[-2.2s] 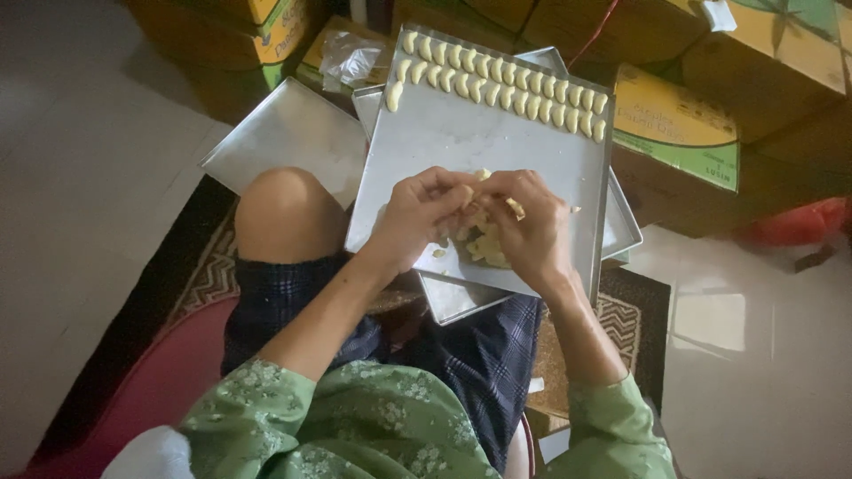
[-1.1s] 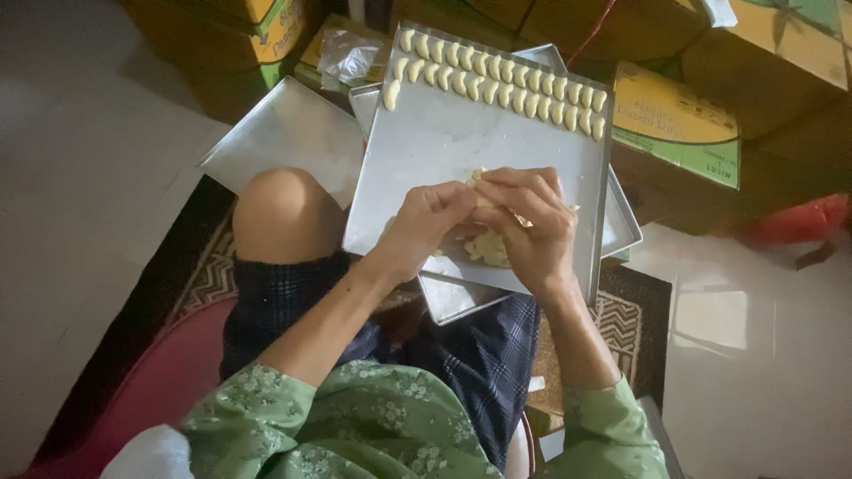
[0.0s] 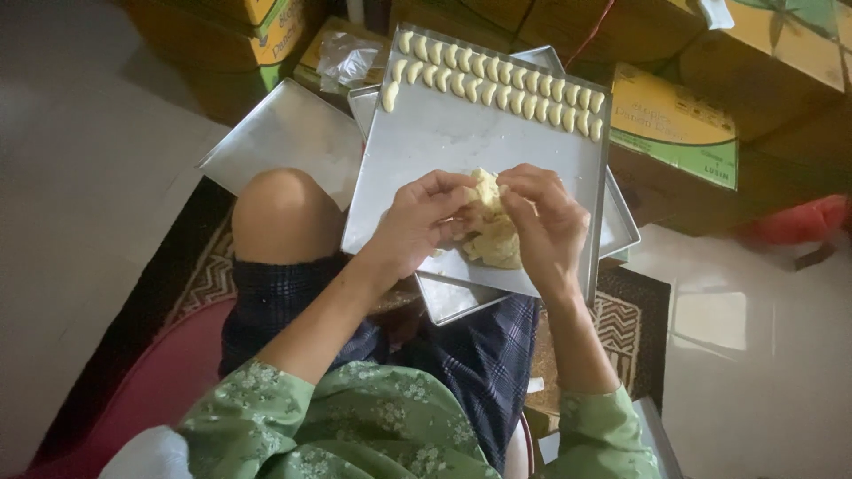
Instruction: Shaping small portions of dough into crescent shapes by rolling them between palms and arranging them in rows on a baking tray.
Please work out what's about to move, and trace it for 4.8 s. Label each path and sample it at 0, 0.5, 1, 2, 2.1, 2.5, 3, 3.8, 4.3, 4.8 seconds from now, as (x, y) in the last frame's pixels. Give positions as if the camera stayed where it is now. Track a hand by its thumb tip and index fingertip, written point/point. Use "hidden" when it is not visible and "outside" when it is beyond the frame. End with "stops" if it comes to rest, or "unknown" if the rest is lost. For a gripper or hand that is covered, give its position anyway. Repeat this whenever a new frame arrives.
small piece of dough: (479, 194) (476, 198) (475, 196) (445, 217) (442, 219) hidden hidden hidden hidden hidden
left hand: (465, 192)/(472, 184) (474, 195)/(487, 201) (456, 168)/(491, 194) (387, 132)/(464, 121) (409, 147)/(482, 141) (396, 135)/(475, 122) (397, 136)/(471, 121) (427, 140)/(487, 133) (424, 141)/(482, 137) (389, 121)/(460, 107)
right hand: (504, 191)/(500, 187) (477, 202)/(480, 188) (476, 201)/(479, 185) (437, 290)/(428, 207) (438, 276)/(440, 187) (445, 281)/(437, 192) (444, 292)/(427, 209) (440, 233)/(443, 216) (435, 239)/(433, 224) (442, 302)/(424, 209)

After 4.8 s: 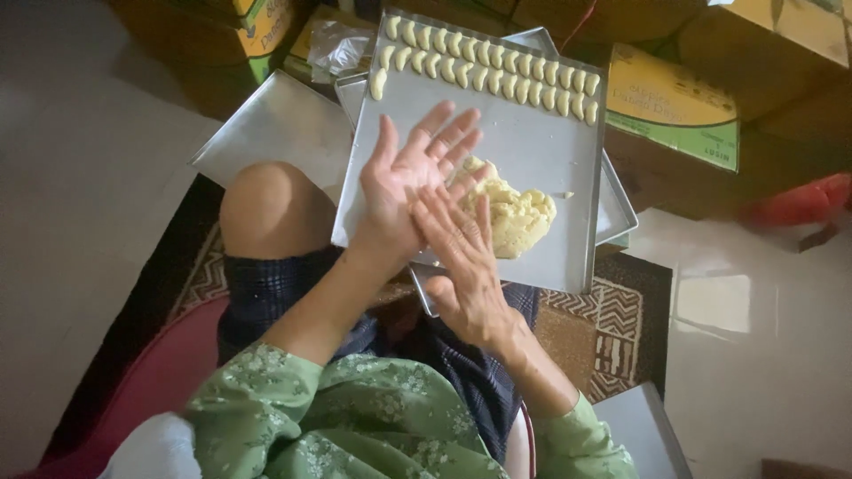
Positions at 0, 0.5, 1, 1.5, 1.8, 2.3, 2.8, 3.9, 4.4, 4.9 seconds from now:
small piece of dough: hidden (419, 209) (429, 206) (459, 185) (460, 186) (457, 123) (391, 92) (379, 81) stops
larger dough crescent: (378, 84) (378, 84) (378, 84) (378, 84) (378, 84) (378, 84) (378, 84) (392, 139) (434, 176) (433, 173)
left hand: (376, 115)/(448, 98) (385, 122)/(458, 106) (393, 123)/(464, 113) (455, 168)/(463, 182) (456, 178)/(462, 182) (426, 168)/(432, 154) (410, 187)/(422, 179) (373, 154)/(390, 135) (430, 177)/(442, 173) (423, 177)/(430, 159)
right hand: (434, 296)/(415, 203) (434, 292)/(420, 196) (427, 221)/(428, 199) (465, 186)/(464, 169) (462, 188)/(464, 172) (460, 125)/(461, 109) (389, 86)/(387, 81) (402, 132)/(406, 119) (438, 182)/(436, 171) (474, 161)/(468, 160)

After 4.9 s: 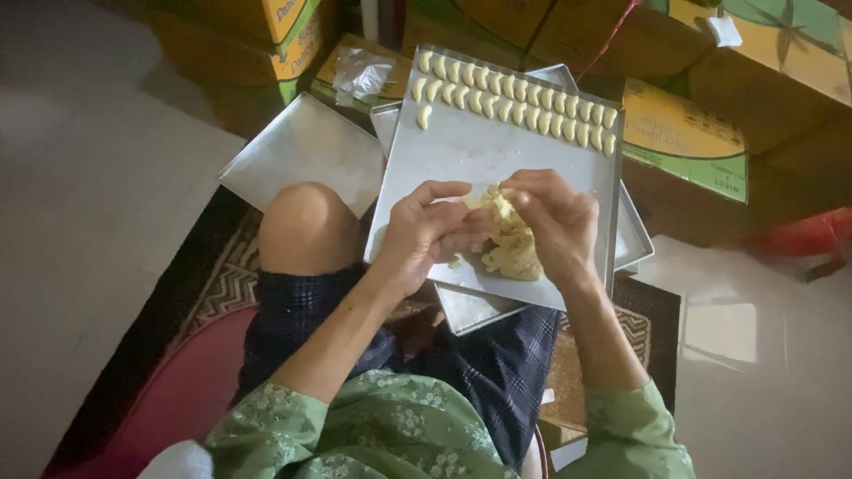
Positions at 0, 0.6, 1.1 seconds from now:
left hand: (462, 207)/(467, 190) (478, 210)/(487, 215) (469, 206)/(481, 230)
right hand: (512, 194)/(505, 192) (481, 214)/(478, 197) (476, 224)/(477, 193)

